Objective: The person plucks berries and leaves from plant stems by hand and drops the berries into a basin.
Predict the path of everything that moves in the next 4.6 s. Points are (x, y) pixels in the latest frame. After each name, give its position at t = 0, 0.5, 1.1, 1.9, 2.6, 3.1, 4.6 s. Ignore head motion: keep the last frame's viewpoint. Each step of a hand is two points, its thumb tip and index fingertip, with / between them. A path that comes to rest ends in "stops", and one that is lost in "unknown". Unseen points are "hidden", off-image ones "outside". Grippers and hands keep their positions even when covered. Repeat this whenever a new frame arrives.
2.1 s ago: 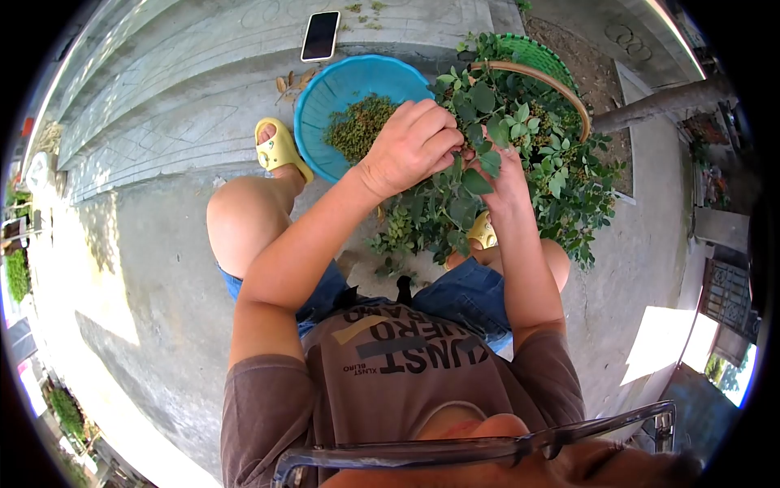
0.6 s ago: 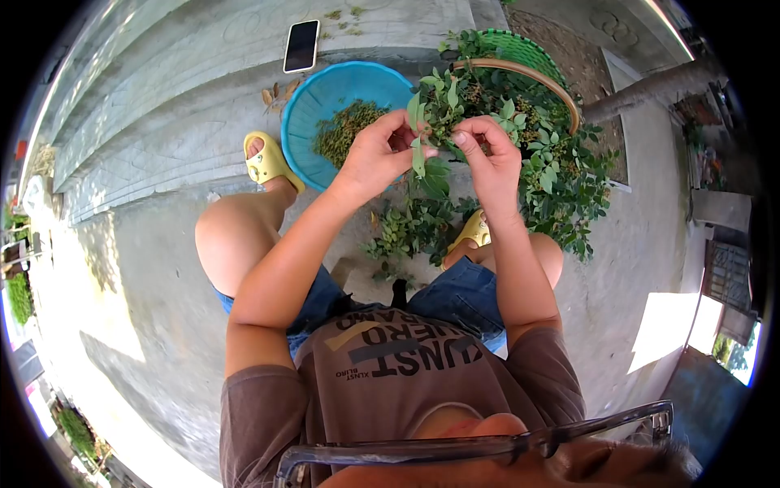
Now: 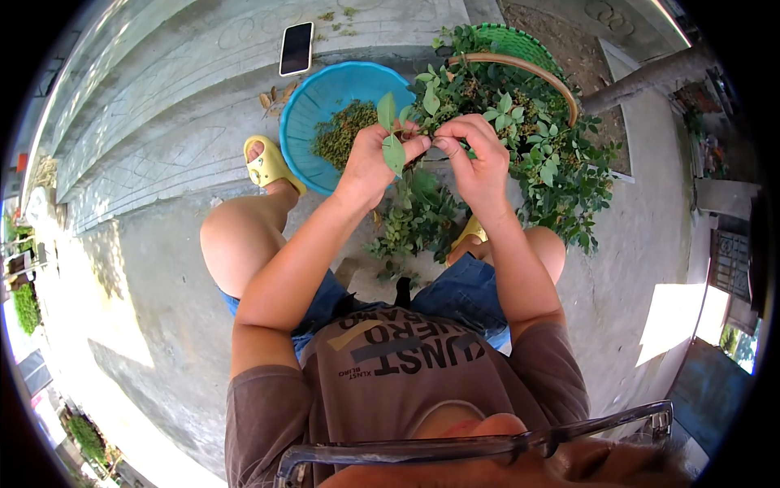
large leafy berry stem: (417, 124) (410, 132) (423, 141) (402, 148) (409, 143) (414, 143) (409, 119)
left hand: (426, 145)/(419, 136) (418, 143)/(415, 130) (396, 138)/(402, 132) (406, 134)/(410, 138) (401, 137)/(413, 137) (406, 142)/(413, 137) (395, 133)/(392, 115)
right hand: (439, 140)/(445, 135) (433, 138)/(436, 134) (440, 127)/(440, 121) (429, 137)/(428, 131) (434, 140)/(434, 133) (435, 138)/(438, 133) (433, 119)/(436, 114)

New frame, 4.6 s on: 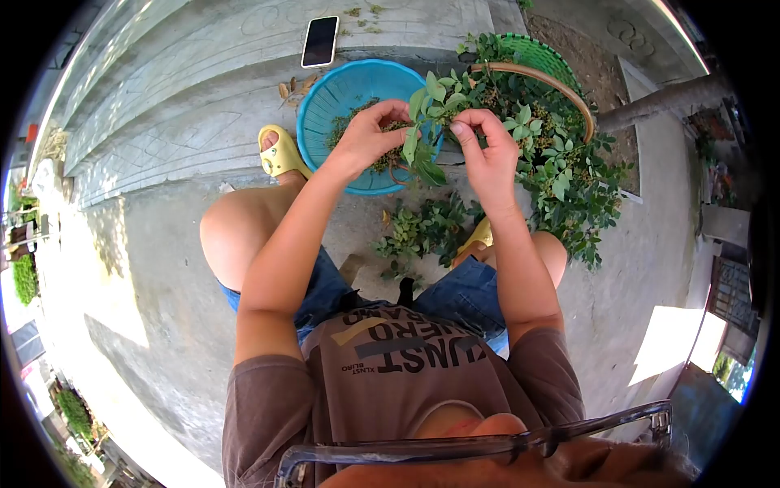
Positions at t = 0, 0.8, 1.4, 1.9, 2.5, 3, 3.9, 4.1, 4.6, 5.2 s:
large leafy berry stem: (433, 122) (429, 126) (441, 122) (419, 152) (427, 156) (430, 155) (442, 159) (443, 158) (421, 138) (424, 122)
left hand: (417, 135)/(415, 116) (428, 133)/(418, 129) (423, 135)/(423, 119) (432, 147)/(433, 141) (436, 147)/(437, 136) (433, 147)/(436, 137) (402, 131)/(405, 125) (397, 131)/(403, 127) (455, 166)/(453, 168) (431, 144)/(437, 161)
right hand: (456, 125)/(460, 120) (451, 130)/(455, 125) (454, 126)/(447, 124) (455, 130)/(448, 133) (459, 128)/(452, 135) (455, 131)/(446, 133) (465, 133)/(452, 131) (468, 129)/(459, 128) (473, 124)/(473, 138) (460, 127)/(470, 136)

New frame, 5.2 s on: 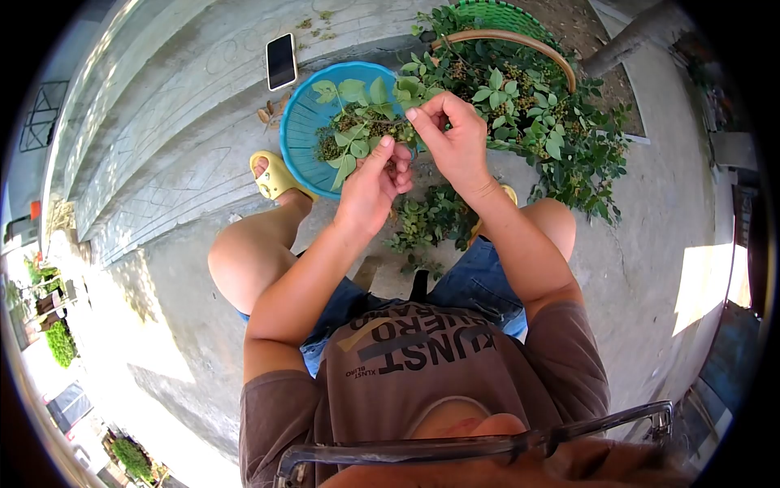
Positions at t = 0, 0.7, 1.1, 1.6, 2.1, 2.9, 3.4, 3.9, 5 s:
large leafy berry stem: (375, 118) (390, 116) (398, 137) (396, 159) (415, 147) (426, 152) (423, 153) (421, 148) hidden
left hand: (389, 139)/(401, 154) (394, 141)/(391, 128) (387, 142)/(386, 137) (372, 129)/(374, 129) (416, 144)/(400, 144) (406, 146)/(405, 139) (408, 141)/(403, 136) (394, 140)/(391, 137) (501, 397)/(507, 367)
right hand: (413, 113)/(427, 119) (410, 121)/(425, 129) (406, 123)/(418, 131) (414, 127)/(427, 136) (421, 126)/(437, 133) (426, 123)/(438, 129) (421, 122)/(433, 128) (430, 118)/(439, 123) (472, 201)/(471, 192)

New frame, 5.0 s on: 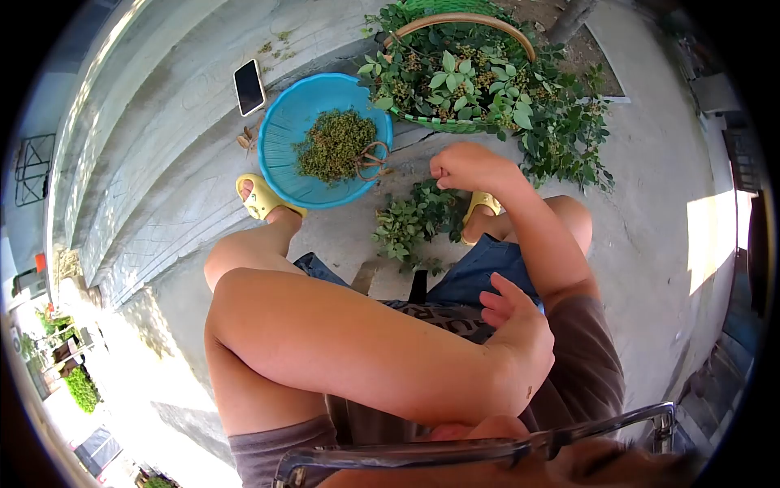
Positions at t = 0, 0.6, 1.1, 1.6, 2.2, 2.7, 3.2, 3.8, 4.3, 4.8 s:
berry sprig with broad leaves: hidden hidden (523, 61) (513, 54) (426, 102) (413, 115) (419, 116) (419, 118) (420, 124) (420, 129)
left hand: (490, 377)/(495, 345) (410, 165)/(405, 153) (419, 169)/(416, 156) (425, 128)/(425, 115) (402, 97)/(404, 85) (409, 117)/(402, 101) (411, 121)/(404, 112) (422, 131)/(415, 104) (433, 141)/(420, 106) (423, 132)/(419, 113)
right hand: (444, 185)/(441, 176) (527, 47)/(524, 45) (519, 60)/(522, 54) (519, 38)/(515, 33) (441, 76)/(436, 71) (429, 120)/(435, 110) (437, 116)/(440, 106) (439, 118)/(442, 111) stops

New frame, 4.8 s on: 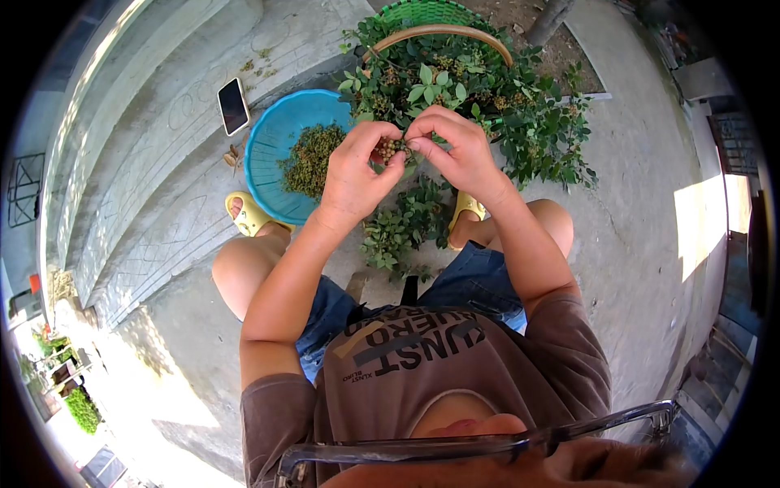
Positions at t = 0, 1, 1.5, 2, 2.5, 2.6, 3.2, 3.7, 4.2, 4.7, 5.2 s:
berry sprig with broad leaves: (397, 150) (412, 181) (428, 200) hidden hidden hidden hidden hidden hidden hidden hidden
pale green leaf sprig: hidden hidden hidden (462, 92) (478, 79) (478, 83) hidden hidden hidden hidden hidden
small berry sprig with dark leaves: hidden hidden hidden hidden hidden hidden hidden (464, 63) (459, 65) (450, 48) (399, 104)
left hand: (400, 153)/(395, 135) (395, 154)/(392, 143) (338, 140)/(333, 128) (385, 147)/(388, 136) (389, 141)/(398, 136) (391, 140)/(400, 135) (400, 145)/(408, 143) (397, 141)/(405, 139) (405, 143)/(413, 141) (396, 138)/(404, 134) (363, 118)/(351, 70)
right hand: (415, 141)/(417, 135) (407, 146)/(408, 141) (406, 178)/(408, 176) (467, 86)/(461, 80) (484, 64)/(482, 61) (487, 65)/(485, 62) (462, 68)/(462, 59) (475, 58)/(475, 56) (457, 69)/(460, 66) (462, 46)/(463, 51) (401, 89)/(392, 92)

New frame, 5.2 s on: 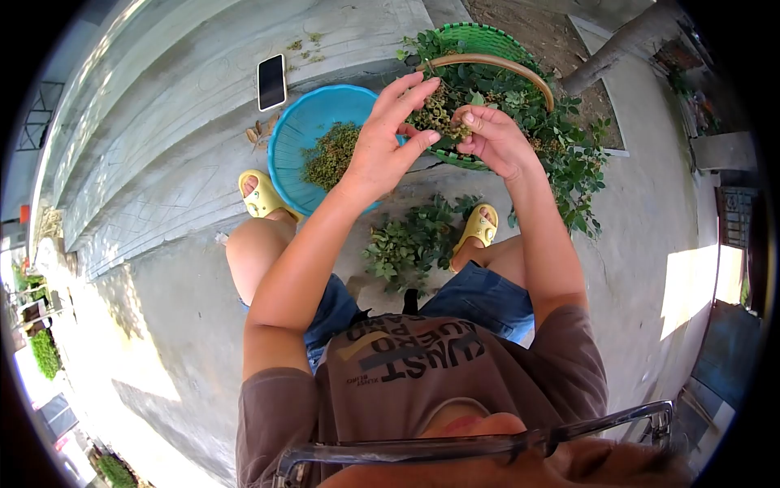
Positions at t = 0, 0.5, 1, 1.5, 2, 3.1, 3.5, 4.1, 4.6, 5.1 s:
small berry sprig with dark leaves: (461, 128) (444, 140) (444, 144) (426, 141) (464, 124) (439, 117) (430, 121) (406, 109) (406, 110) (412, 110)
left hand: (435, 134)/(437, 85) (420, 142)/(419, 138) (414, 135)/(416, 133) (408, 135)/(407, 132) (373, 123)/(365, 105) (414, 126)/(424, 122) (420, 137)/(420, 126) (399, 123)/(391, 119) (405, 124)/(403, 124) (406, 127)/(409, 125)
right hand: (466, 114)/(456, 115) (448, 117)/(435, 122) (445, 127)/(438, 123) (433, 134)/(429, 131) (461, 108)/(447, 106) (439, 126)/(429, 128) (434, 127)/(429, 134) (416, 136)/(421, 127) (430, 124)/(429, 125) (436, 121)/(434, 124)

